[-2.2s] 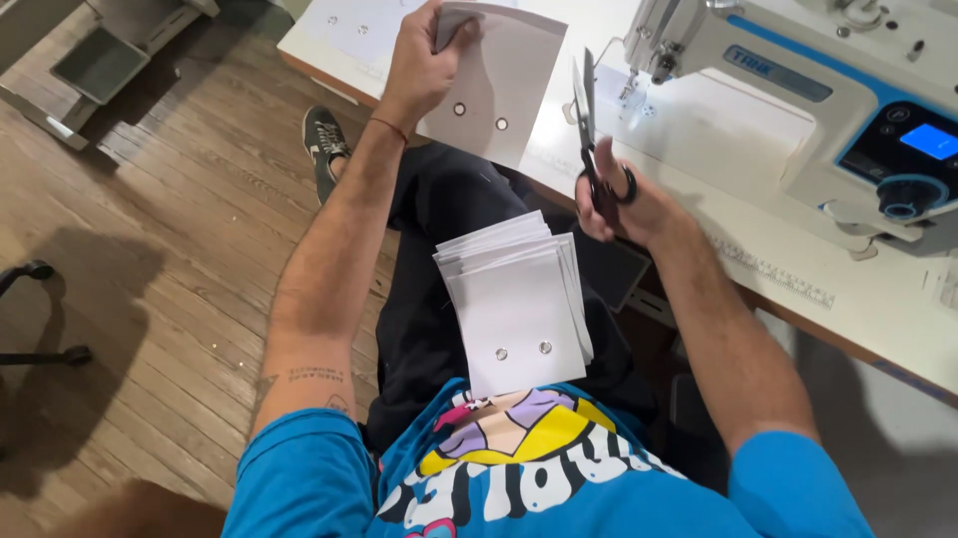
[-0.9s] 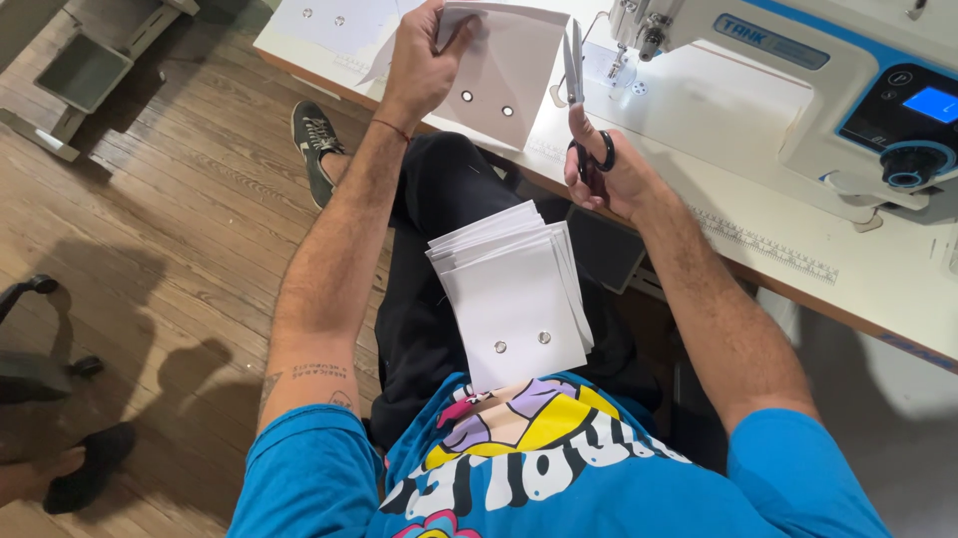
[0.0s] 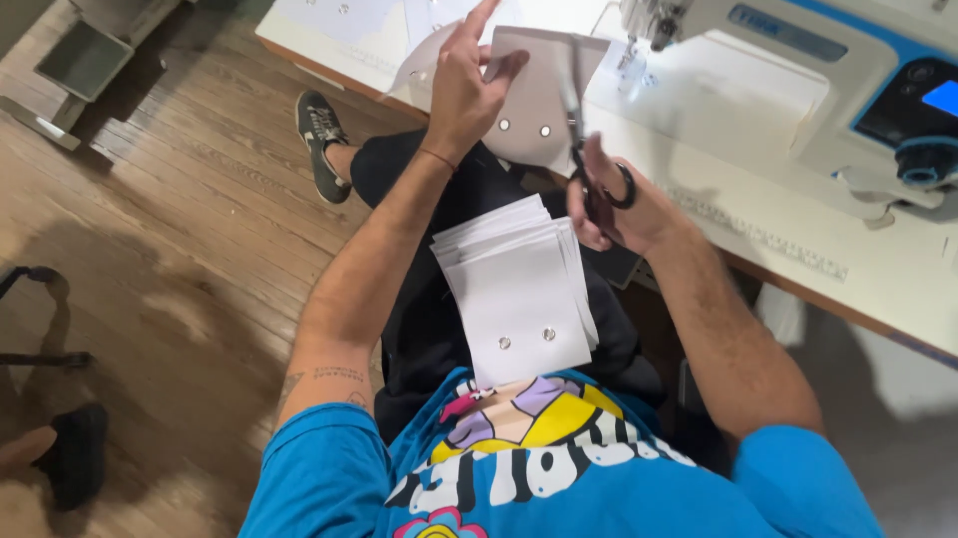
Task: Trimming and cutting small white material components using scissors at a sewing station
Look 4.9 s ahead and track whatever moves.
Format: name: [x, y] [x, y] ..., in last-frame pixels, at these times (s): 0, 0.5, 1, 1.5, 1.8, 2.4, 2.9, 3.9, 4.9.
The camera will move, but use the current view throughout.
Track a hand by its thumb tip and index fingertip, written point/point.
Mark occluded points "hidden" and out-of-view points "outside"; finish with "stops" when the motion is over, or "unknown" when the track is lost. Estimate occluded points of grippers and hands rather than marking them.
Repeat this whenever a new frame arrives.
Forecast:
black-handled scissors: [578, 138] [528, 134] [531, 116] [716, 125] [722, 153] [587, 161] [563, 267] [605, 276] [614, 261]
white fabric piece with two eyelets: [536, 93] [560, 92] [556, 88] [530, 109] [536, 175] [466, 207] [424, 228] [514, 287] [517, 293]
white fabric piece with two eyelets: [418, 67] [427, 82] [424, 96] [438, 120] [451, 141] stops
left hand: [531, 52]/outside [543, 65]/[522, 58] [543, 63]/outside [497, 71]/[486, 25] [508, 145]/[481, 95] [469, 198]/[462, 170] [409, 201]/[400, 186] [477, 275]/[475, 251] [482, 273]/[482, 248]
right hand: [591, 137]/[575, 219] [524, 134]/[529, 210] [515, 121]/[525, 187] [636, 169]/[614, 178] [601, 174]/[623, 158] [514, 245]/[518, 274] [524, 330]/[543, 352] [546, 381]/[587, 347] [551, 344]/[578, 346]

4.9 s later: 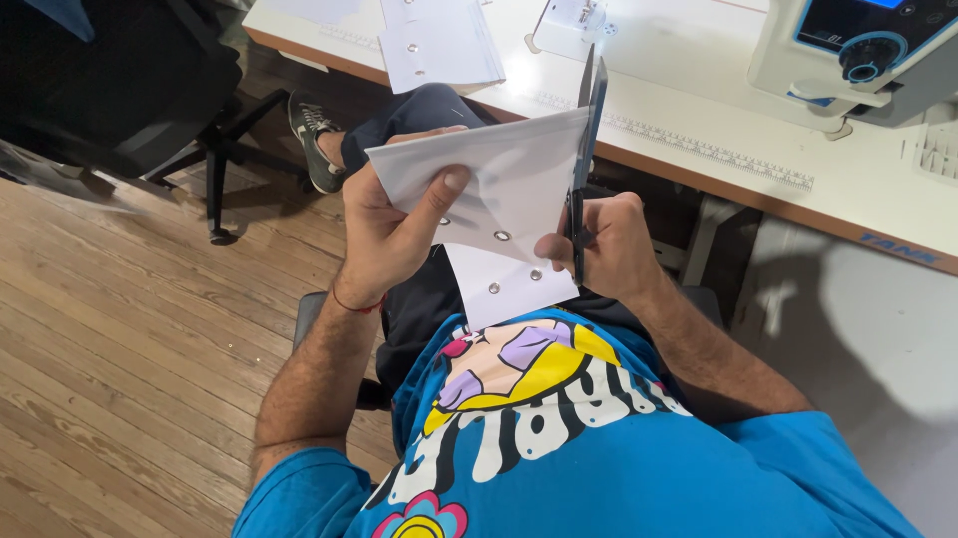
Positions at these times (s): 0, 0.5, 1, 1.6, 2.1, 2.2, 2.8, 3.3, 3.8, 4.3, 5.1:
black-handled scissors: [582, 167] [694, 114] [618, 156] [701, 143] [596, 182] [581, 190] [581, 165] [624, 223] [582, 213] [627, 169] [580, 264]
white fabric piece with two eyelets: [491, 182] [514, 213] [507, 158] [487, 221] [522, 266] [522, 266] [540, 234] [529, 271] [524, 270] [530, 275] [521, 262]
left hand: [459, 166]/[456, 141] [510, 193]/[495, 189] [453, 136]/[463, 124] [456, 205]/[424, 211] [441, 202]/[477, 190] [434, 221]/[428, 207] [419, 233]/[427, 246] [438, 265]/[403, 253] [497, 209]/[489, 207] [517, 241]/[503, 219] [519, 210]/[522, 203]
right hand: [531, 246]/[560, 259] [567, 193]/[568, 136] [518, 181]/[516, 176] [608, 156]/[604, 161] [539, 235]/[552, 184] [537, 237]/[550, 187] [559, 202]/[568, 170] [559, 260]/[561, 238] [549, 244]/[560, 221] [583, 208]/[603, 233] [558, 309]/[612, 334]

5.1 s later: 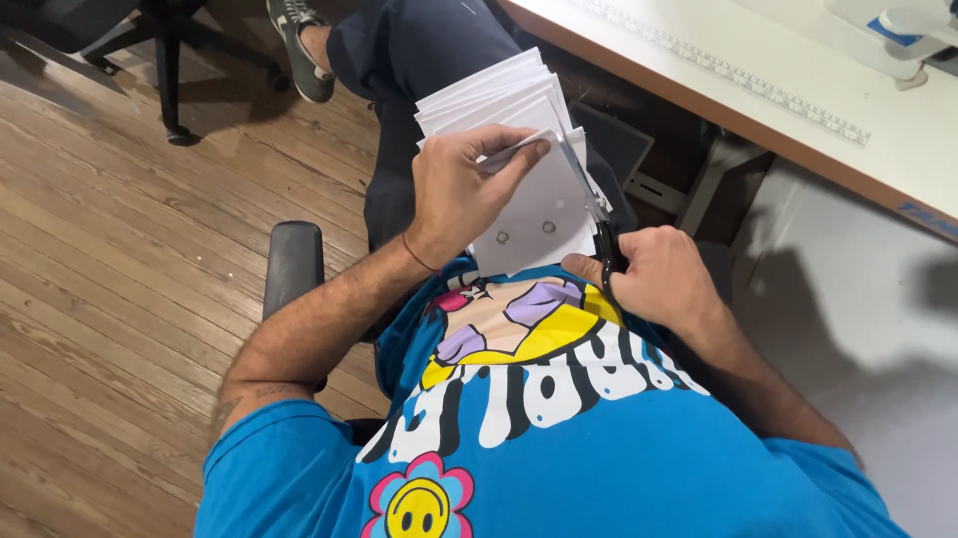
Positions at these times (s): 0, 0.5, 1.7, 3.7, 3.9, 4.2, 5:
black-handled scissors: [596, 212] [588, 206] [659, 161] outside outside outside [594, 142]
white fabric piece with two eyelets: [527, 202] [528, 202] [499, 220] stops
white fabric piece with two eyelets: outside outside outside hidden hidden outside [496, 109]
left hand: [538, 144]/[542, 135] [537, 140]/[537, 128] outside unknown
right hand: [566, 261]/[620, 292] [554, 257]/[608, 289] [608, 200]/[621, 241] outside outside outside/[559, 52] [554, 241]/[530, 233]

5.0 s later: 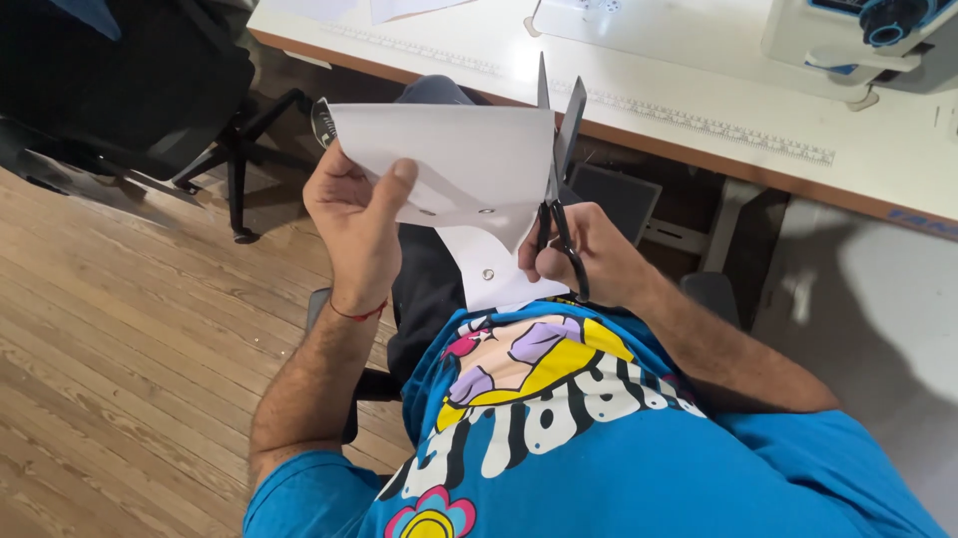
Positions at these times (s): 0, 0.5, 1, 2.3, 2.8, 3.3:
black-handled scissors: [555, 182] [559, 181] [560, 180] [562, 185] [621, 145] [631, 160]
white fabric piece with two eyelets: [452, 161] [466, 187] [470, 195] [475, 194] [473, 210] [535, 254]
left hand: [412, 159]/[392, 146] [429, 174]/[411, 177] [428, 176]/[408, 175] [434, 178]/[414, 180] [449, 173]/[427, 173] [536, 173]/[536, 176]
right hand: [528, 264]/[519, 266] [527, 272]/[523, 269] [531, 262]/[524, 267] [546, 256]/[529, 283] [590, 218]/[554, 225] [514, 213]/[537, 200]

